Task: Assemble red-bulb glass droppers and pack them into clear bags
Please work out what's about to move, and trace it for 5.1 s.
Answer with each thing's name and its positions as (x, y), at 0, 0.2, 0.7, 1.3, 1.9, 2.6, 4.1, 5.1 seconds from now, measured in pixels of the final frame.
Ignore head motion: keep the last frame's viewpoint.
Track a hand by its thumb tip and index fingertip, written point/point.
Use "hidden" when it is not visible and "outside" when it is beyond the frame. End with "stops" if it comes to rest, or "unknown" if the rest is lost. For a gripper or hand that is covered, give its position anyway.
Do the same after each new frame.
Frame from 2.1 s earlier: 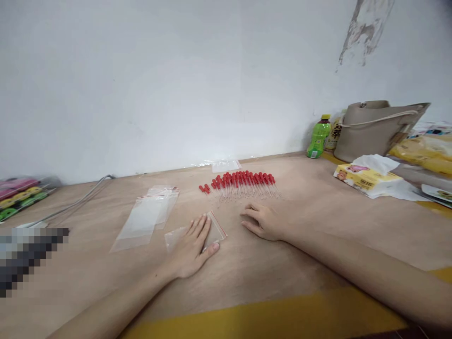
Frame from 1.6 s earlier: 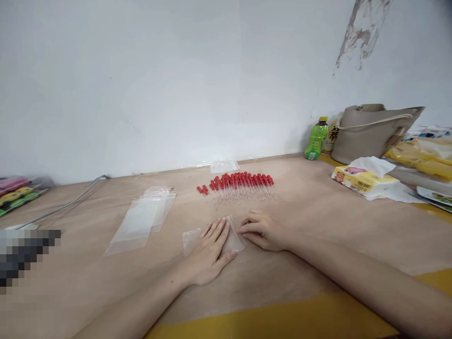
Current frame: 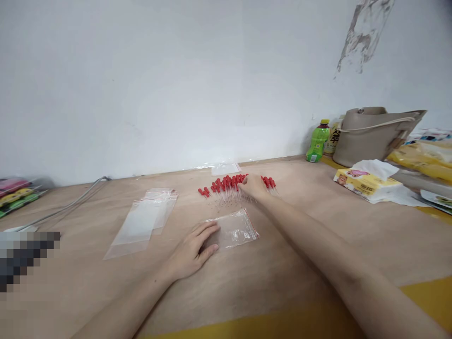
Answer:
red-bulb glass dropper: hidden hidden (249, 173) (255, 218) (241, 237) (234, 232) stops
red-bulb glass dropper: hidden hidden hidden hidden hidden hidden (243, 219) (232, 227)
left hand: (216, 245)/(222, 228) (216, 245)/(222, 230) (216, 246)/(223, 231) (219, 249)/(222, 224) (221, 250)/(225, 226) (219, 247)/(219, 244) (213, 238)/(215, 218) (212, 236)/(218, 225)
right hand: (241, 186)/(243, 187) (236, 189)/(239, 184) (246, 181)/(249, 180) (263, 208)/(261, 207) (254, 234)/(253, 233) (250, 195)/(250, 195) (253, 218)/(254, 215) (240, 177)/(241, 175)

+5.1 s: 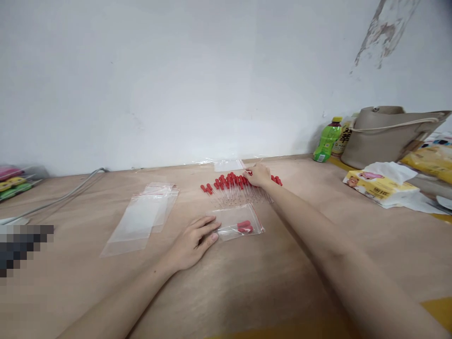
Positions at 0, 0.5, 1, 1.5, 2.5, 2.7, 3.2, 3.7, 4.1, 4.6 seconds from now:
red-bulb glass dropper: (249, 176) (264, 177) (252, 215) (237, 221) (237, 222) (237, 222) (237, 222) (237, 222) hidden hidden
red-bulb glass dropper: hidden hidden hidden hidden (251, 175) (266, 184) (259, 207) (250, 216) (242, 218) (237, 219)
right hand: (244, 174)/(245, 172) (266, 164)/(264, 166) (262, 210)/(264, 208) (254, 216)/(254, 217) (250, 171)/(250, 169) (269, 169)/(271, 166) (269, 200)/(272, 199) (263, 215)/(263, 213) (255, 215)/(253, 214) (254, 214)/(249, 214)

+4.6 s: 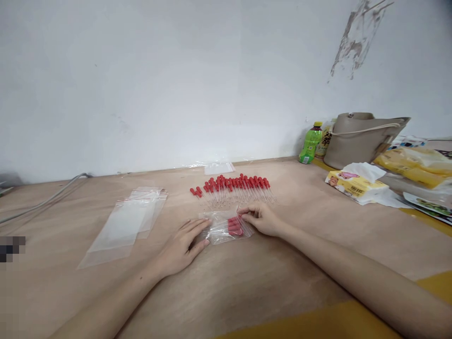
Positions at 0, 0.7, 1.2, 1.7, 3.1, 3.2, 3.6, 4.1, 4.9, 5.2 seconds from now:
clear zip bag: (225, 227) (226, 226) (226, 225) (226, 224) (225, 226) (225, 227) (222, 232) (210, 236) (179, 202) (179, 198)
red-bulb glass dropper: hidden hidden hidden (249, 176) (224, 218) (224, 220) (224, 220) hidden hidden hidden
left hand: (208, 240)/(214, 222) (207, 241)/(215, 226) (207, 241)/(213, 227) (207, 241)/(214, 226) (207, 241)/(214, 225) (208, 241)/(214, 225) (196, 240)/(210, 226) (218, 251)/(230, 230) (194, 216)/(189, 201) (170, 210)/(161, 196)
right hand: (243, 216)/(238, 216) (246, 209)/(250, 197) (244, 175)/(245, 174) (248, 165)/(248, 168) (243, 212)/(240, 210) (243, 210)/(242, 207) (246, 210)/(247, 204) (247, 214)/(247, 215) stops

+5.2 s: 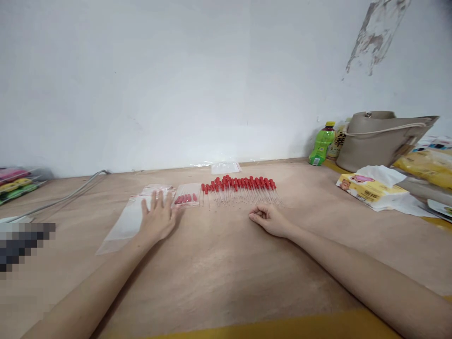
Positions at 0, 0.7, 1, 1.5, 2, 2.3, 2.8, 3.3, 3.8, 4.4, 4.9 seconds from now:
clear zip bag: hidden (181, 198) (231, 232) (227, 229) hidden hidden hidden (229, 227) (231, 227) (228, 227) (232, 226)
red-bulb glass dropper: hidden hidden hidden (227, 185) (256, 191) (264, 201) (261, 206) (245, 225) (240, 228) (236, 232) (238, 235)
left hand: (177, 206)/(170, 192) (169, 217)/(173, 203) (218, 255)/(225, 227) (214, 245)/(220, 227) unknown
right hand: (252, 216)/(251, 218) (252, 216)/(252, 218) (247, 203)/(246, 205) (229, 186)/(231, 184) (253, 191)/(259, 176) (256, 205)/(270, 185) (265, 203)/(268, 197) (254, 227)/(250, 224) (254, 231)/(247, 229) (250, 230)/(252, 229) (253, 218)/(258, 221)

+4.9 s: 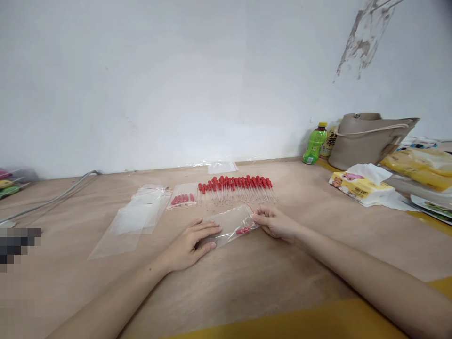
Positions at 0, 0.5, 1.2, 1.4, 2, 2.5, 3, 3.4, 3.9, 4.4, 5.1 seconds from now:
red-bulb glass dropper: hidden hidden (264, 186) (259, 202) (245, 225) (235, 231) (235, 231) (235, 231) (235, 231) hidden hidden
red-bulb glass dropper: hidden hidden hidden hidden hidden hidden (255, 182) (268, 196) (247, 216) (239, 227) (237, 227)
right hand: (250, 216)/(255, 220) (248, 179)/(247, 179) (263, 170)/(265, 173) (263, 188)/(266, 192) (254, 223)/(254, 222) (258, 195)/(256, 195) (253, 177)/(253, 177) (270, 181)/(274, 179) (256, 214)/(258, 212) (251, 217)/(250, 220) (256, 179)/(259, 176)

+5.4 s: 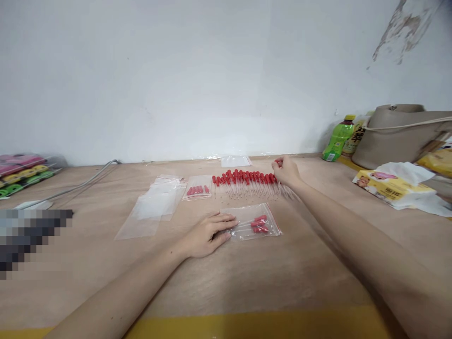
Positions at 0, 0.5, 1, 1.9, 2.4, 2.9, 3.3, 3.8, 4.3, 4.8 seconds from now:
clear zip bag: (250, 222) (249, 221) (248, 221) (250, 220) (249, 220) (250, 220) (249, 220) (248, 220) (251, 229) (219, 219)
red-bulb glass dropper: (279, 174) (266, 208) (252, 215) (249, 213) (249, 213) (249, 213) (249, 213) hidden hidden hidden
red-bulb glass dropper: hidden hidden hidden (285, 180) (286, 178) (278, 199) (265, 208) (247, 216) hidden hidden
left hand: (230, 235)/(241, 223) (229, 235)/(240, 219) (230, 235)/(240, 217) (230, 236)/(240, 224) (230, 236)/(240, 222) (230, 236)/(240, 220) (230, 236)/(240, 219) (230, 236)/(238, 216) (228, 229)/(238, 213) (233, 239)/(245, 227)
right hand: (274, 165)/(275, 164) (275, 199)/(279, 199) (264, 210)/(262, 210) (279, 177)/(281, 177) (288, 172)/(292, 162) (280, 194)/(285, 190) (265, 212)/(266, 211) (260, 208)/(262, 211) (260, 217)/(266, 217) (253, 231)/(247, 219)

